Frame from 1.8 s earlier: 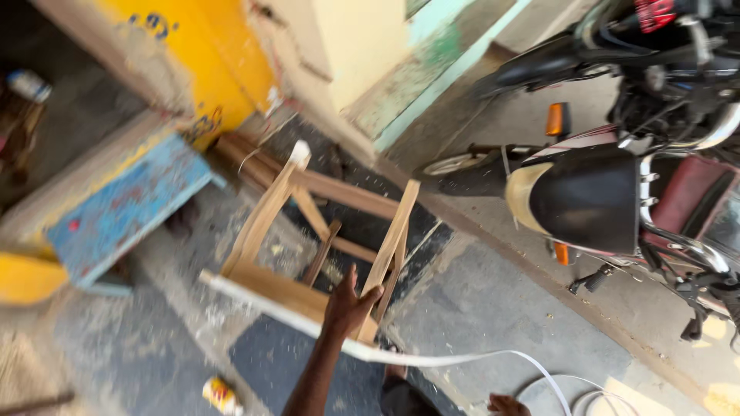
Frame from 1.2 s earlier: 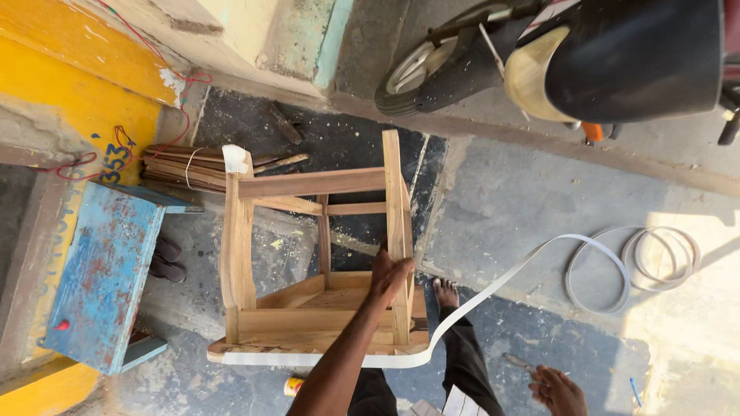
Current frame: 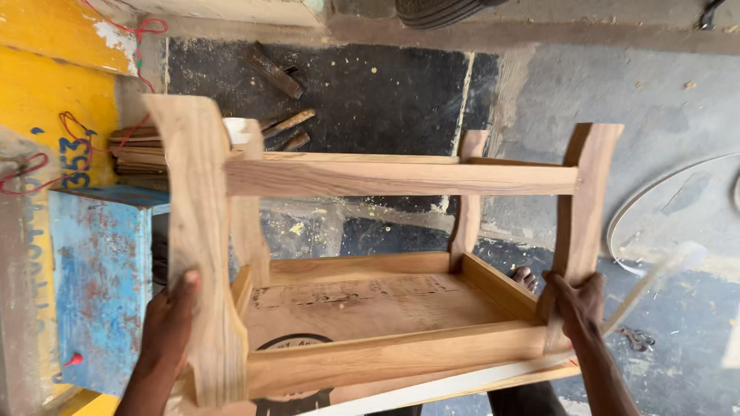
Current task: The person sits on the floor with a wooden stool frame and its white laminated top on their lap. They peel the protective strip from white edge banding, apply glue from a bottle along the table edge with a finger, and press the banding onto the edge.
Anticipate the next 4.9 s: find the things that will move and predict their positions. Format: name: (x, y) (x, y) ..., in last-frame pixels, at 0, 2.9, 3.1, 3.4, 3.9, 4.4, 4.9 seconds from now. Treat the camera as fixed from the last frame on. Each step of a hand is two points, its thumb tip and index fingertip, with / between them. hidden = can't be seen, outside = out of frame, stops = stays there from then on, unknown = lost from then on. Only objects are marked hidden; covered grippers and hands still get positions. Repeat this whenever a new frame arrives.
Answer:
wooden table with white laminated top: (376, 283) (424, 243) stops
white edge banding strip: (619, 312) (416, 157) (415, 154) (529, 208) (558, 312) (486, 255) (486, 255)
left hand: (191, 277)/(193, 274) (362, 260)/(351, 256) (373, 255)/(353, 252) (411, 271)/(400, 263) (518, 304)/(525, 275) (457, 371)/(456, 360) (317, 370)/(310, 366)
right hand: (543, 275)/(576, 279) outside/(722, 44) (631, 39)/(607, 36) (564, 66)/(539, 68) (633, 226)/(630, 219) (502, 291)/(508, 283) (445, 279)/(446, 241)

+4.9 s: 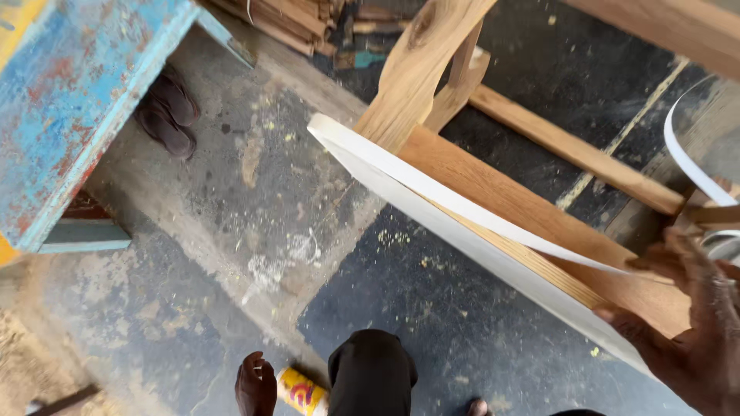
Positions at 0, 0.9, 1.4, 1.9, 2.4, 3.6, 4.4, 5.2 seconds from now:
white edge banding strip: (543, 245) (581, 131) (598, 166) (614, 198) (628, 228) stops
glue bottle with yellow label: (303, 393) (314, 378) (318, 372) (262, 276) (340, 225) (322, 210) (159, 174) hidden
left hand: (265, 355)/(258, 345) (316, 169)/(314, 142) (303, 357)/(281, 379) (247, 244)/(262, 237) (302, 151)/(319, 118) (288, 148)/(299, 117) (97, 88)/(207, 49) unknown
right hand: (606, 303)/(665, 233) (699, 177)/outside unknown

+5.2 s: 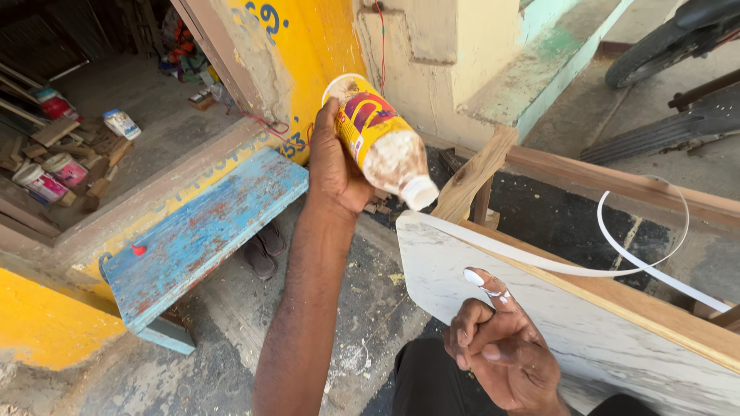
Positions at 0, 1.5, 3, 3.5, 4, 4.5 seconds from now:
white edge banding strip: (601, 273) (601, 273) (601, 273) (601, 273) (581, 241) (579, 164)
glue bottle with yellow label: (377, 139) (408, 99) (398, 203) (522, 213) (521, 222) (501, 165)
left hand: (331, 92)/(368, 91) (378, 30)/(400, 43) (378, 167)/(397, 170) (532, 172)/(546, 202) (542, 183)/(551, 215) (520, 122)/(538, 155)
right hand: (496, 350)/(470, 273) (485, 291)/(480, 203) (583, 319)/(595, 289) (671, 245)/(718, 219) (619, 245)/(672, 166) (531, 294)/(512, 257)

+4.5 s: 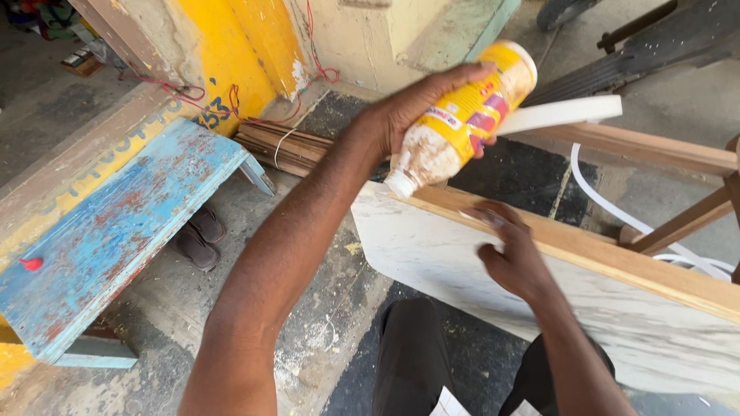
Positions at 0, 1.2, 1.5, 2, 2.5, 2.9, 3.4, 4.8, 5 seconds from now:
white edge banding strip: (561, 112) (537, 70) (541, 73) (542, 73) (536, 73) (538, 68) (540, 71) (514, 44) (512, 42)
glue bottle with yellow label: (465, 118) (445, 92) (453, 95) (450, 97) (446, 97) (441, 93) (450, 95) (409, 80) (411, 79)
left hand: (488, 65)/(502, 104) (461, 31)/(482, 73) (471, 34)/(489, 76) (469, 36)/(488, 81) (466, 33)/(483, 78) (457, 31)/(476, 77) (467, 35)/(485, 77) (417, 15)/(443, 50) (416, 16)/(443, 45)
right hand: (494, 250)/(475, 214) (401, 210)/(395, 193) (414, 221)/(412, 199) (402, 216)/(411, 194) (387, 227)/(400, 192) (421, 216)/(418, 191) (435, 222)/(424, 199) (394, 211)/(400, 188) (379, 216)/(388, 194)

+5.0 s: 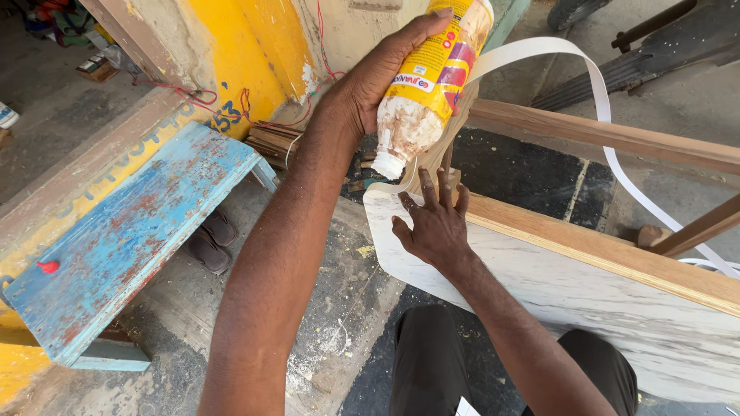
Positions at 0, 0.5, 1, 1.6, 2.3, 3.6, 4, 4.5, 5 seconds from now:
white edge banding strip: (538, 45) (549, 46) (571, 66) (584, 100) (593, 112) (593, 135) (605, 143) (595, 132) (595, 127)
glue bottle with yellow label: (432, 83) (439, 84) (463, 101) (501, 119) (510, 130) (530, 144) (543, 164) (529, 139) (531, 135)
left hand: (441, 20)/(464, 48) (448, 23)/(470, 57) (480, 43)/(496, 80) (528, 74)/(535, 109) (538, 82)/(544, 118) (546, 91)/(547, 120) (571, 123)/(552, 139) (539, 83)/(546, 113) (539, 75)/(552, 108)
right hand: (395, 220)/(403, 197) (392, 217)/(402, 195) (426, 215)/(438, 201) (447, 235)/(443, 220) (445, 204)/(451, 185) (528, 276)/(536, 220) (498, 268)/(483, 260) (511, 286)/(509, 236) (479, 254)/(478, 214)

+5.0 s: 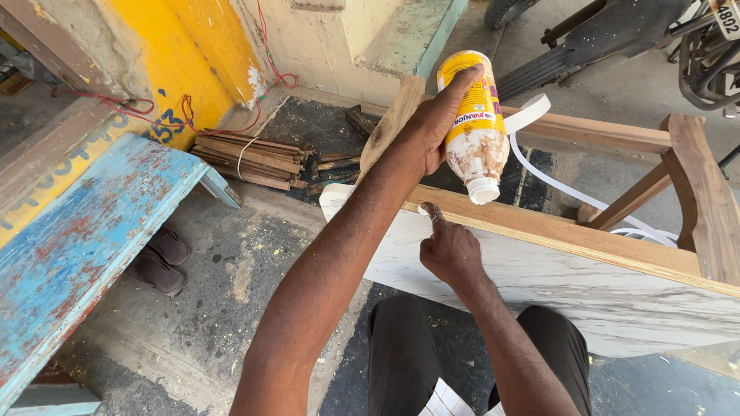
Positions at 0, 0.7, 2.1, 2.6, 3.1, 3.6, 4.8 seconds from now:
white edge banding strip: (528, 114) (526, 115) (527, 112) (530, 115) (536, 126) (532, 125) (538, 131)
glue bottle with yellow label: (473, 125) (469, 129) (468, 126) (470, 131) (476, 138) (466, 139) (473, 144)
left hand: (475, 67)/(490, 98) (472, 70)/(482, 100) (470, 71)/(480, 105) (472, 75)/(482, 106) (481, 81)/(493, 111) (473, 81)/(483, 109) (481, 90)/(489, 120)
right hand: (437, 244)/(432, 205) (392, 251)/(415, 206) (375, 232)/(382, 209) (407, 244)/(402, 224) (484, 229)/(488, 210) (400, 237)/(406, 205) (436, 250)/(455, 236)

